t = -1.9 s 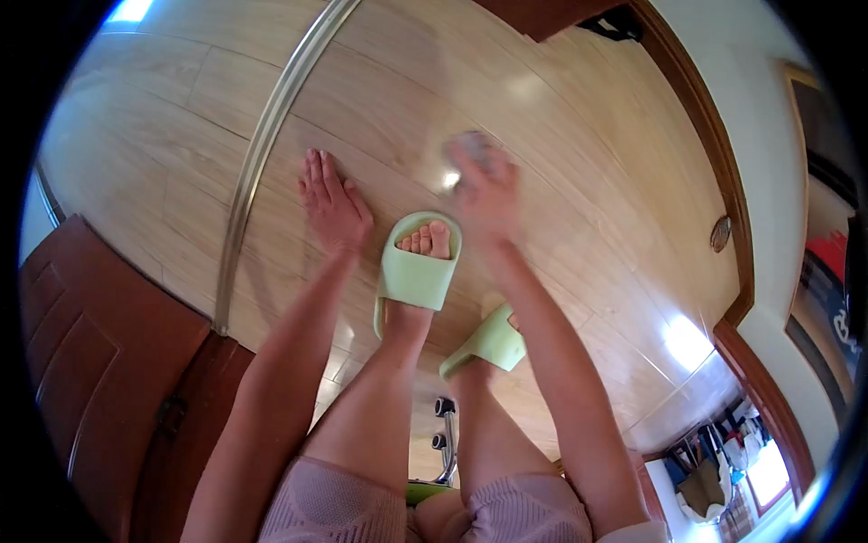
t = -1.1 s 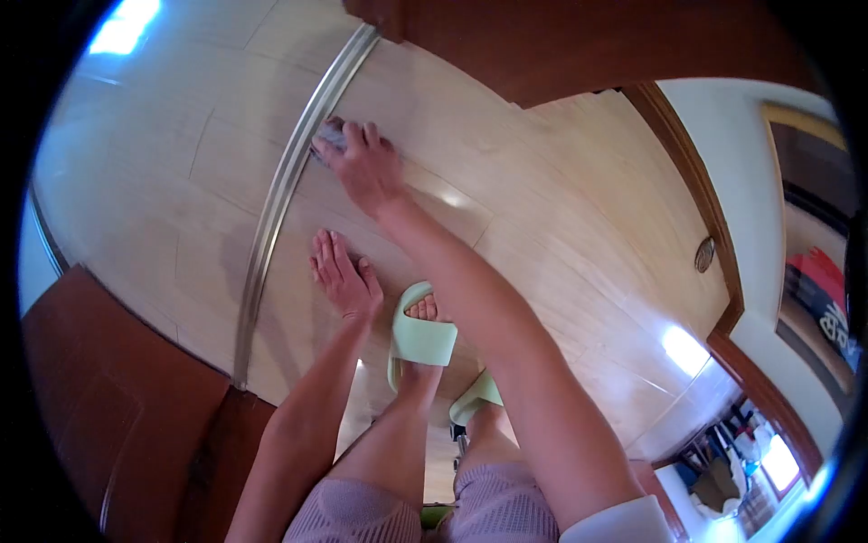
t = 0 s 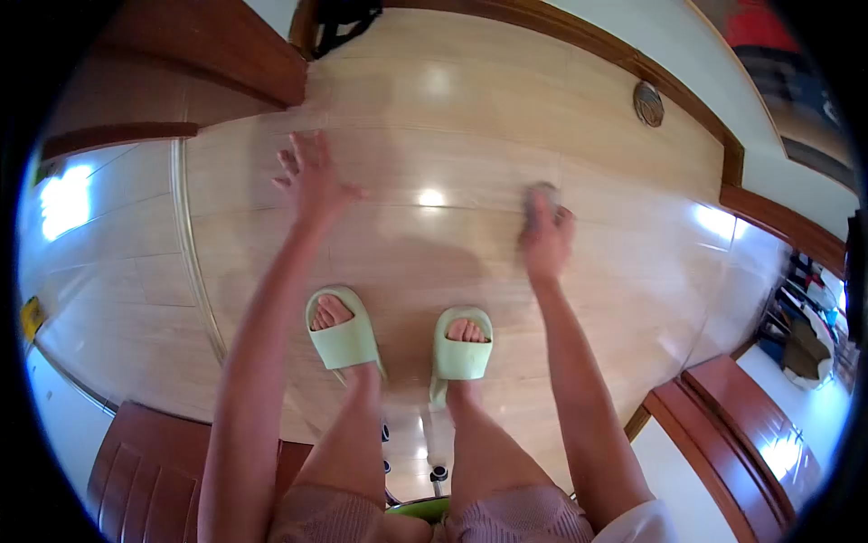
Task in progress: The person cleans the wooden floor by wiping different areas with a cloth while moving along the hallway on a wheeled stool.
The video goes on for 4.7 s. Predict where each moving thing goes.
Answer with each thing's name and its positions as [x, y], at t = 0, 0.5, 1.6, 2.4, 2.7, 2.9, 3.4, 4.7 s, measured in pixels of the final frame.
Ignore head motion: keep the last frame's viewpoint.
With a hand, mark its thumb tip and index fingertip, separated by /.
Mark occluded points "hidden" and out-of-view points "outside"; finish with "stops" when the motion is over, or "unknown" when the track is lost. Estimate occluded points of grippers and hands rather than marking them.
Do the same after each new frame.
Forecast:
grey and pink cleaning cloth: [540, 202] [319, 86] [628, 204] [597, 249] [611, 275] [602, 272] [733, 401] [667, 523]
left hand: [351, 189]/[319, 133] [346, 186]/[312, 127] [353, 197]/[313, 125] [351, 192]/[310, 122] [351, 196]/[323, 134] [362, 235]/[354, 183] [723, 482]/[724, 445] [661, 531]/[666, 515]
right hand: [540, 227]/[540, 195] [333, 105]/[314, 94] [621, 209]/[637, 199] [587, 262]/[602, 242] [603, 286]/[620, 270] [607, 260]/[610, 250] [745, 413]/[753, 373] [668, 530]/[672, 517]

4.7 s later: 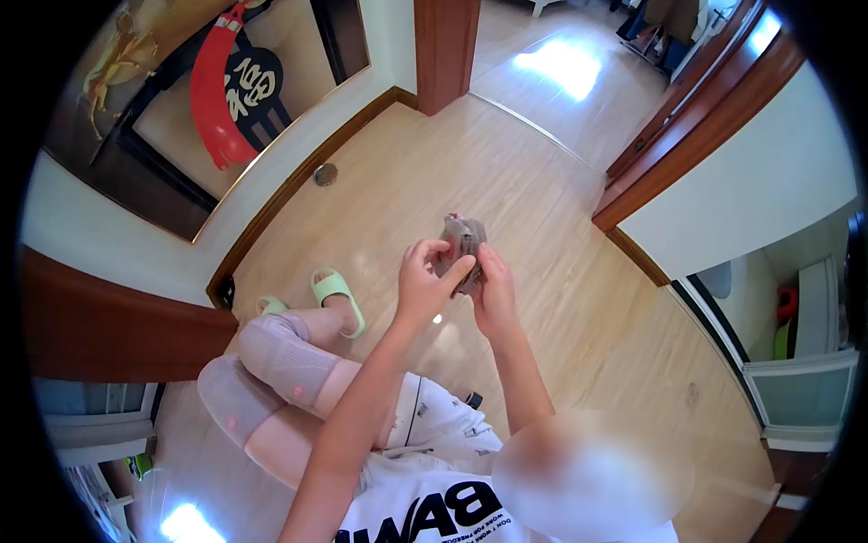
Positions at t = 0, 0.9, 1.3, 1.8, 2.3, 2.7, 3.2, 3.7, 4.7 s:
grey and pink cleaning cloth: [461, 248] [426, 271] [430, 274] [425, 272] [316, 258] [238, 243] [230, 270] [223, 296] [236, 249]
left hand: [466, 257]/[446, 251] [382, 252]/[429, 250] [409, 259]/[419, 254] [399, 263]/[403, 256] [331, 252]/[334, 250] [232, 237]/[231, 235] [228, 281]/[224, 271] [217, 293]/[211, 295] [248, 244]/[239, 254]
right hand: [484, 246]/[465, 240] [433, 247]/[431, 255] [452, 243]/[452, 242] [434, 262]/[444, 241] [336, 294]/[322, 284] [290, 251]/[284, 245] [304, 259]/[301, 259] [339, 234]/[338, 233] [383, 217]/[389, 209]

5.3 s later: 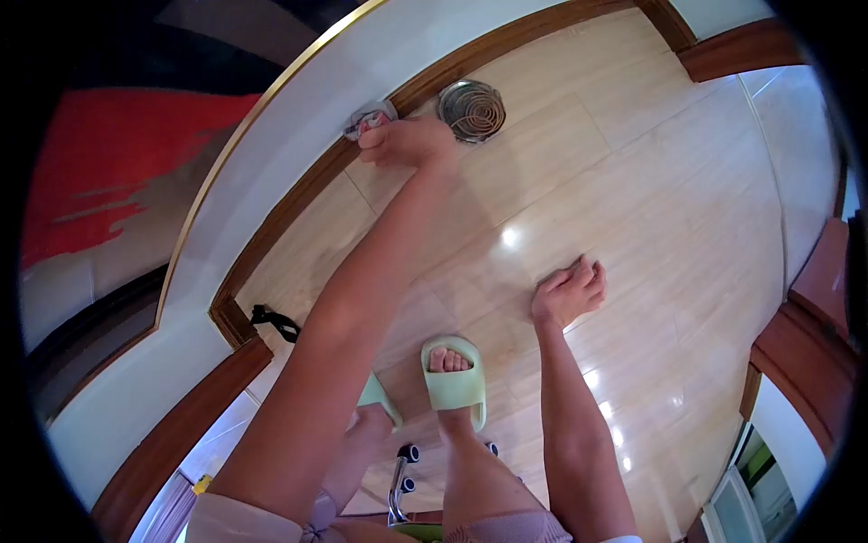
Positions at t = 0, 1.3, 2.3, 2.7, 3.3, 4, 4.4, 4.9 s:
grey and pink cleaning cloth: [370, 122] [481, 214] [390, 180] [369, 162] [414, 102] [514, 71] [645, 214] [491, 140]
left hand: [405, 123]/[378, 136] [475, 236]/[476, 217] [380, 190]/[400, 172] [363, 165]/[349, 168] [412, 103]/[408, 105] [506, 83]/[508, 60] [638, 223]/[644, 216] [486, 156]/[484, 139]

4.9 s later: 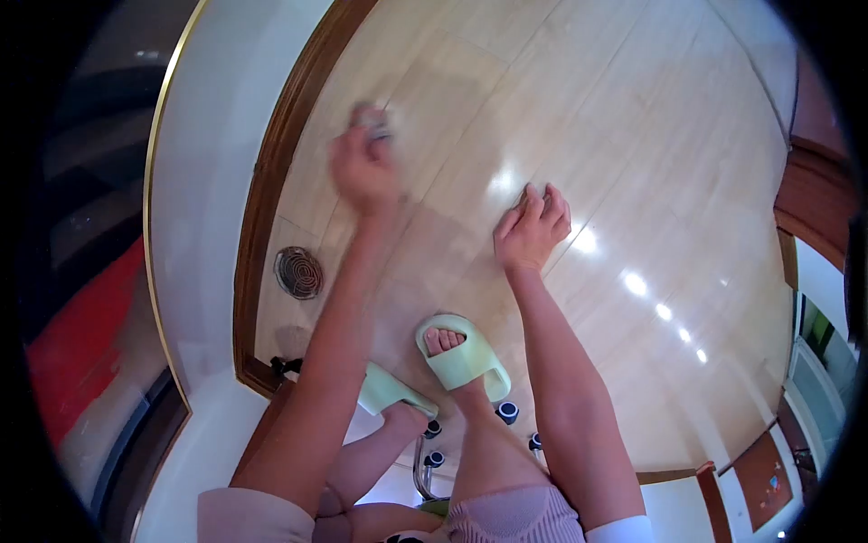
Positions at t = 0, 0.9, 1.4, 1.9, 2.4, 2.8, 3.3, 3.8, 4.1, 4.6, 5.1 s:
grey and pink cleaning cloth: [372, 125] [361, 213] [424, 127] [436, 195] [644, 292] [496, 262] [594, 293] [574, 272] [592, 270] [681, 240] [405, 80]
left hand: [375, 142]/[364, 128] [368, 249]/[349, 229] [398, 261]/[361, 211] [391, 251]/[367, 206] [400, 267]/[364, 210] [399, 267]/[367, 209] [395, 265]/[362, 209] [361, 346]/[363, 302] [298, 330]/[305, 287] [317, 208]/[324, 188] [353, 156]/[355, 134]
right hand: [519, 212]/[530, 188] [347, 238]/[369, 184] [421, 148]/[420, 123] [437, 237]/[431, 206] [624, 295]/[634, 275] [494, 292]/[491, 278] [588, 313]/[588, 294] [563, 290]/[560, 277] [591, 288]/[585, 274] [668, 254]/[668, 230] [413, 104]/[397, 87]

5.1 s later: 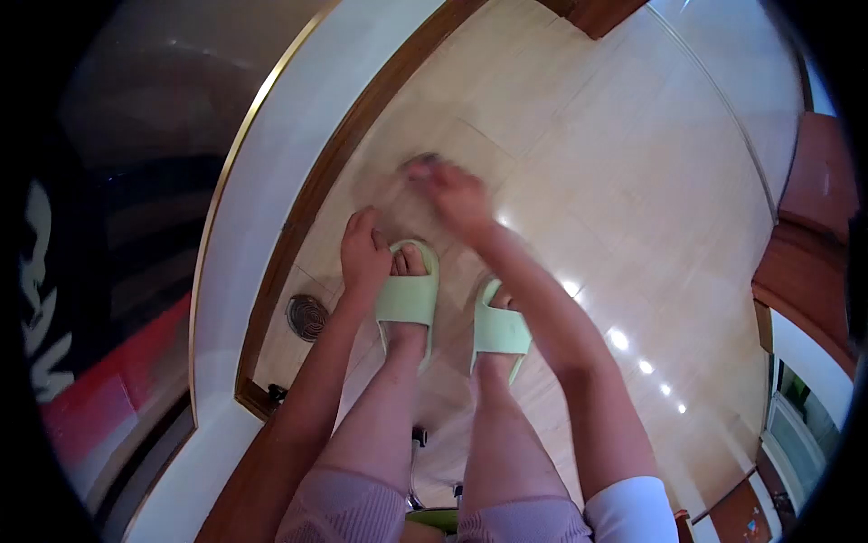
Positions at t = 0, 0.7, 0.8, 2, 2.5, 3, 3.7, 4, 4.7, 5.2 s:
grey and pink cleaning cloth: [425, 168] [338, 149] [364, 113] [456, 39] [504, 9] outside [605, 85] [488, 42] [587, 117] [559, 123]
left hand: [372, 232]/[375, 211] [353, 200]/[352, 185] [366, 189]/[366, 172] [458, 134]/[449, 81] [458, 132]/[451, 82] [456, 134]/[448, 83] [456, 135]/[449, 84] [458, 127]/[451, 81] [460, 137]/[447, 88] [399, 177]/[394, 152]
right hand: [429, 193]/[417, 174] [350, 168]/[332, 155] [370, 141]/[357, 128] [466, 36]/[471, 18] [518, 4]/outside [552, 4]/outside [608, 88]/[616, 71] [497, 45]/[497, 21] [600, 120]/[600, 98] [541, 133]/[571, 105]

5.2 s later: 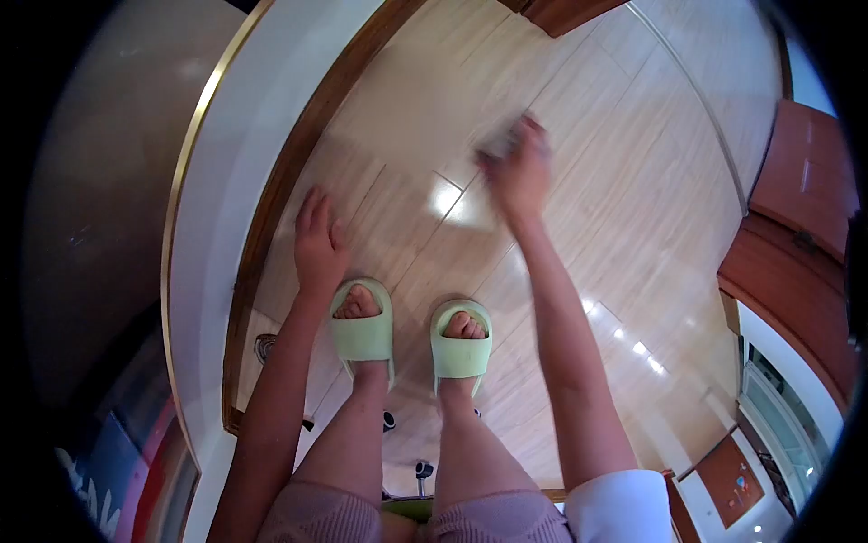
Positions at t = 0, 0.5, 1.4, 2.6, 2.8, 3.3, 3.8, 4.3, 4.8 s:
grey and pink cleaning cloth: [506, 144] [367, 207] [382, 225] [524, 333] [586, 362] [464, 231] [620, 338] [540, 140] [632, 341]
left hand: [335, 222]/[326, 195] [296, 255]/[295, 229] [285, 266]/[282, 241] [420, 312]/[447, 302] [414, 313]/[438, 302] [427, 275]/[445, 262] [444, 210]/[454, 168] [449, 221]/[452, 149] [448, 221]/[455, 155]
right hand: [485, 156]/[519, 123] [374, 202]/[372, 159] [373, 245]/[378, 200] [520, 349]/[529, 330] [576, 367]/[590, 353] [463, 248]/[464, 227] [617, 332]/[627, 318] [528, 151]/[532, 131] [640, 337]/[646, 326]

